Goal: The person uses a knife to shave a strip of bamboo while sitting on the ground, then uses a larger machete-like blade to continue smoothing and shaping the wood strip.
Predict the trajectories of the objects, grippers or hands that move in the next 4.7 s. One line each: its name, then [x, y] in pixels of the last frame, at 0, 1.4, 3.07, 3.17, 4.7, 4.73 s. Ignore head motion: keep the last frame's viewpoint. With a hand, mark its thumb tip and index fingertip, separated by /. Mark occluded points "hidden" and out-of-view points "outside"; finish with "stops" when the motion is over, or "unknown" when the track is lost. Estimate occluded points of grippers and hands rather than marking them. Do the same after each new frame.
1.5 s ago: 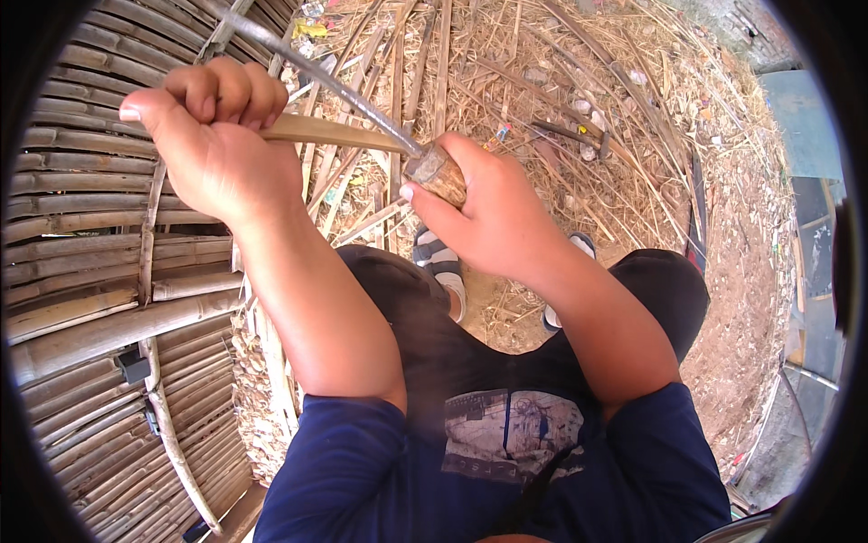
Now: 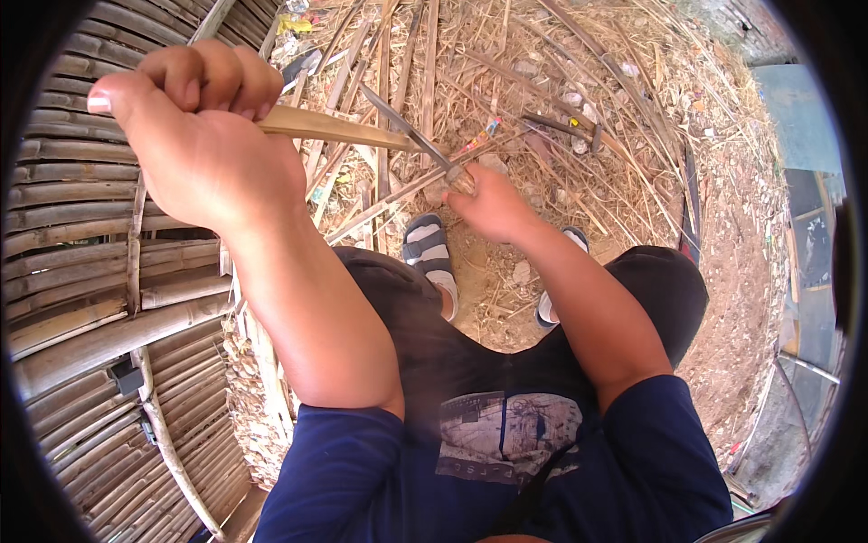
bamboo strip: [346, 132] [373, 134] [354, 141] [355, 139] [569, 62] [573, 60]
machete with wooden handle: [423, 143] [442, 161] [444, 171] [417, 164] [706, 79] [709, 86]
left hand: [106, 81]/[183, 101] [88, 104]/[164, 123] [85, 142]/[140, 148] [90, 133]/[144, 145] [39, 204]/[66, 190] [52, 171]/[83, 149]
right hand: [442, 194]/[459, 179] [455, 213]/[462, 195] [444, 220]/[457, 206] [430, 220]/[443, 202] [667, 99]/[666, 93] [671, 99]/[670, 95]

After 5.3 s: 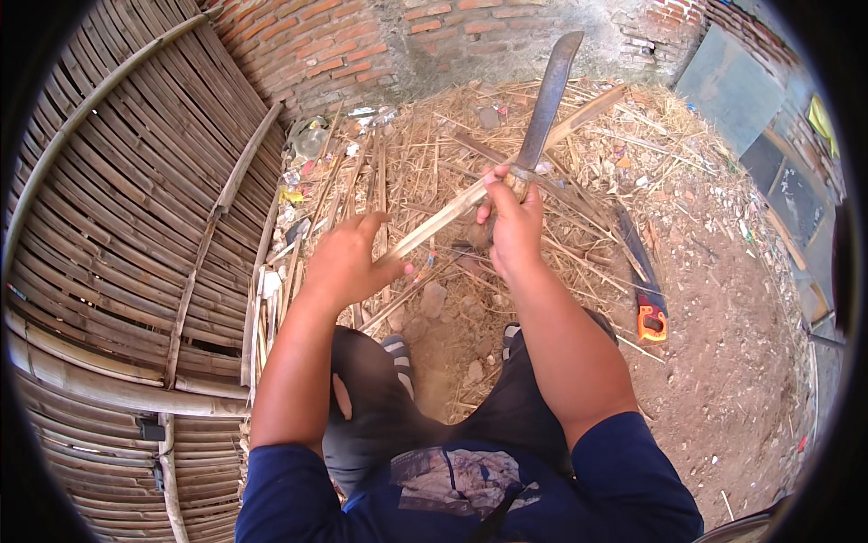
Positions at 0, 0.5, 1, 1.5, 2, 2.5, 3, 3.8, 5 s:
bamboo strip: [472, 197] [404, 179] [359, 237] [374, 277] [366, 291] [355, 264] [362, 262] [386, 282] [357, 289]
machete with wooden handle: [533, 141] [420, 157] [401, 184] [399, 186] [414, 190] [386, 231] [392, 233] [368, 309] [444, 154]
left hand: [406, 265]/[381, 221] [331, 306]/[330, 321] [310, 383]/[319, 401] [305, 429]/[315, 456] [304, 436]/[312, 459] [300, 413]/[302, 428] [303, 406]/[299, 416] [312, 417]/[314, 432] [306, 433]/[314, 456]
right hand: [490, 178]/[500, 172] [456, 228]/[462, 207] [445, 240]/[448, 229] [449, 238]/[453, 227] [455, 241]/[457, 228] [442, 259]/[440, 246] [452, 251]/[452, 241] [437, 291]/[427, 277] [464, 216]/[473, 204]

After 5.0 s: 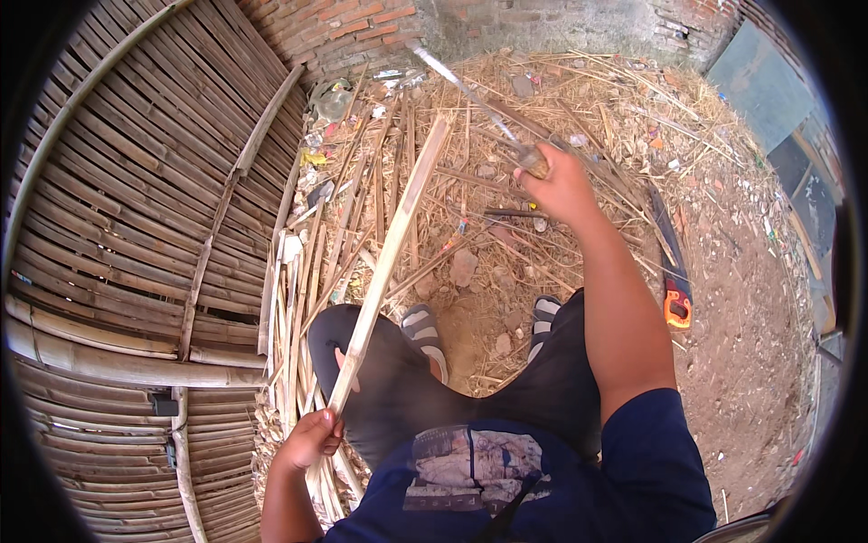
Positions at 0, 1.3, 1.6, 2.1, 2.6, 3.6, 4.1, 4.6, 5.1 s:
bamboo strip: [389, 255] [418, 266] [424, 235] [438, 227] [410, 218] [338, 221] [323, 234] [325, 235] [337, 234]
machete with wooden handle: [491, 115] [529, 127] [514, 135] [546, 120] [580, 146] [568, 163] [396, 173] [395, 253] [394, 254]
left hand: [330, 411]/[338, 435] [322, 428]/[329, 452] [310, 400]/[318, 430] [318, 372]/[322, 371] [258, 370]/[277, 360] [172, 220]/[214, 204] [202, 224]/[227, 215] [210, 219]/[228, 219] [208, 217]/[231, 214]
right hand: [511, 182]/[519, 170] [497, 174]/[495, 173] [501, 153]/[483, 159] [509, 120]/[504, 125] [563, 125]/[551, 128] [554, 171]/[557, 183] [395, 215]/[406, 209] [413, 291]/[421, 273] [411, 293]/[419, 277]

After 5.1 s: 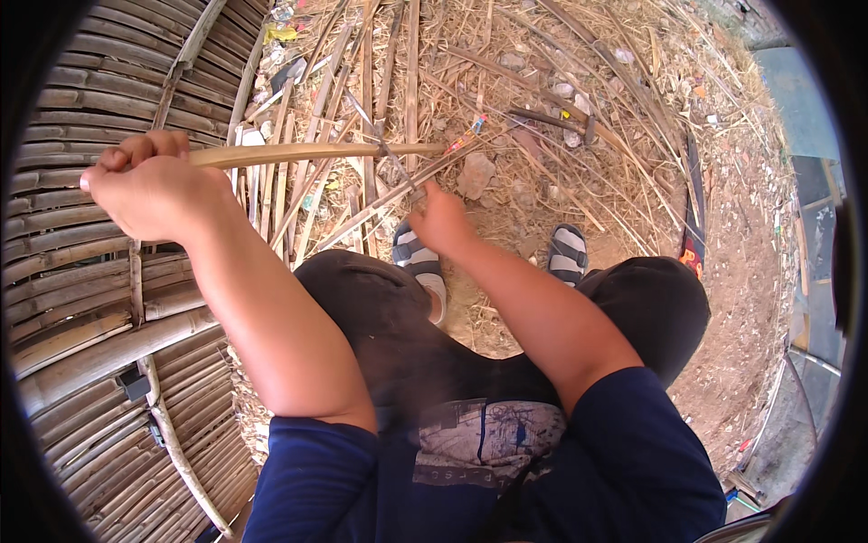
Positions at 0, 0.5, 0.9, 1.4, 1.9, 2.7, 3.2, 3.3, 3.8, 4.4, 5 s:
bamboo strip: [319, 151] [323, 147] [324, 148] [329, 148] [334, 144] [341, 135] [340, 138] [342, 138] [334, 138] [328, 153] [330, 153]
machete with wooden handle: [393, 159] [384, 151] [370, 136] [381, 153] [404, 154] [397, 139] [401, 148] [400, 142] [448, 175] [422, 175] [432, 177]
left hand: [93, 177]/[126, 157] [97, 161]/[127, 153] [101, 163]/[130, 156] [100, 154]/[129, 156] [105, 129]/[134, 151] [99, 120]/[138, 171] [99, 126]/[137, 175] [96, 126]/[137, 173] [95, 133]/[130, 171] [95, 193]/[132, 183] [87, 196]/[130, 174]
right hand: [416, 214]/[426, 191] [391, 198]/[403, 176] [397, 200]/[406, 181] [411, 212]/[419, 197] [426, 206]/[433, 187] [419, 192]/[425, 170] [417, 204]/[425, 185] [416, 197]/[424, 179] [447, 219]/[458, 207] [423, 221]/[432, 207] [432, 221]/[441, 208]

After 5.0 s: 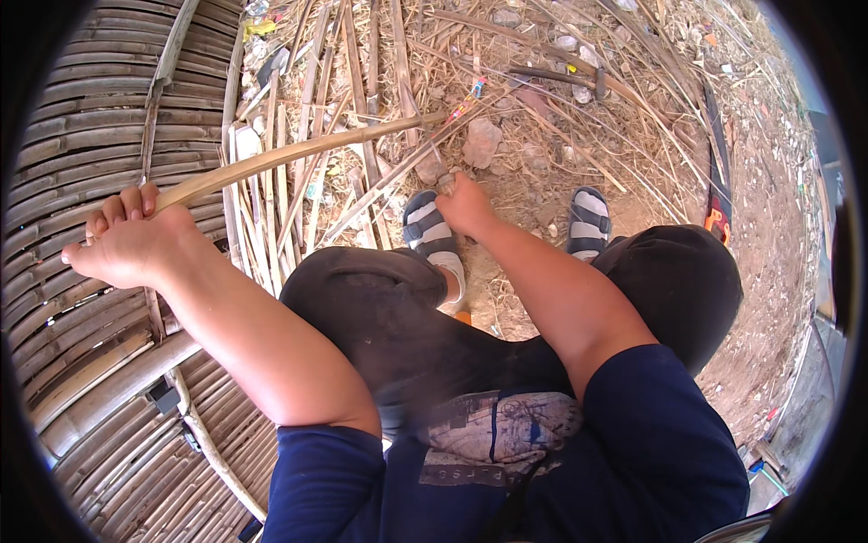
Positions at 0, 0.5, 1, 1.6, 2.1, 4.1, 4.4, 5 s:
machete with wooden handle: [434, 151] [332, 117] [306, 125] [304, 134] [290, 147] [392, 147] [404, 150] [402, 139]
left hand: [71, 254]/[103, 223] [59, 213]/[98, 245] [44, 307]/[100, 248] [59, 203]/[102, 236] [62, 184]/[99, 215] [76, 183]/[101, 205] [73, 170]/[100, 200] [66, 171]/[101, 220]
right hand: [439, 198]/[448, 182] [385, 176]/[386, 162] [376, 183]/[378, 165] [354, 199]/[360, 173] [362, 203]/[364, 177] [406, 194]/[414, 179] [419, 187]/[424, 160] [414, 181]/[418, 160]

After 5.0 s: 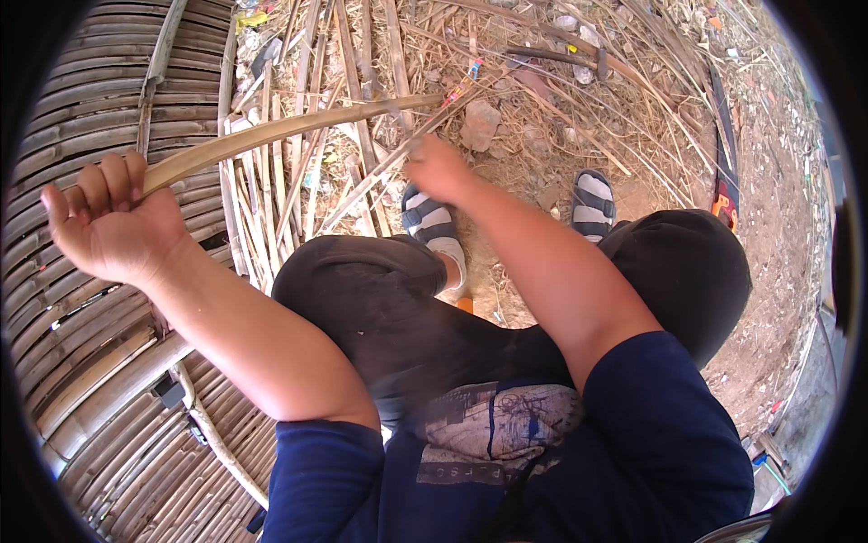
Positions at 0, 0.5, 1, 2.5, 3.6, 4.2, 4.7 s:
bamboo strip: [293, 125] [292, 126] [271, 167] [246, 175] [246, 180] [242, 186] [245, 187]
machete with wooden handle: [395, 125] [386, 134] [461, 115] [291, 135] [311, 157] [317, 161] [366, 160]
right hand: [409, 167]/[413, 145] [408, 178]/[413, 152] [455, 158]/[465, 149] [338, 189]/[349, 168] [344, 207]/[352, 188] [353, 205]/[360, 188] [387, 201]/[395, 185]

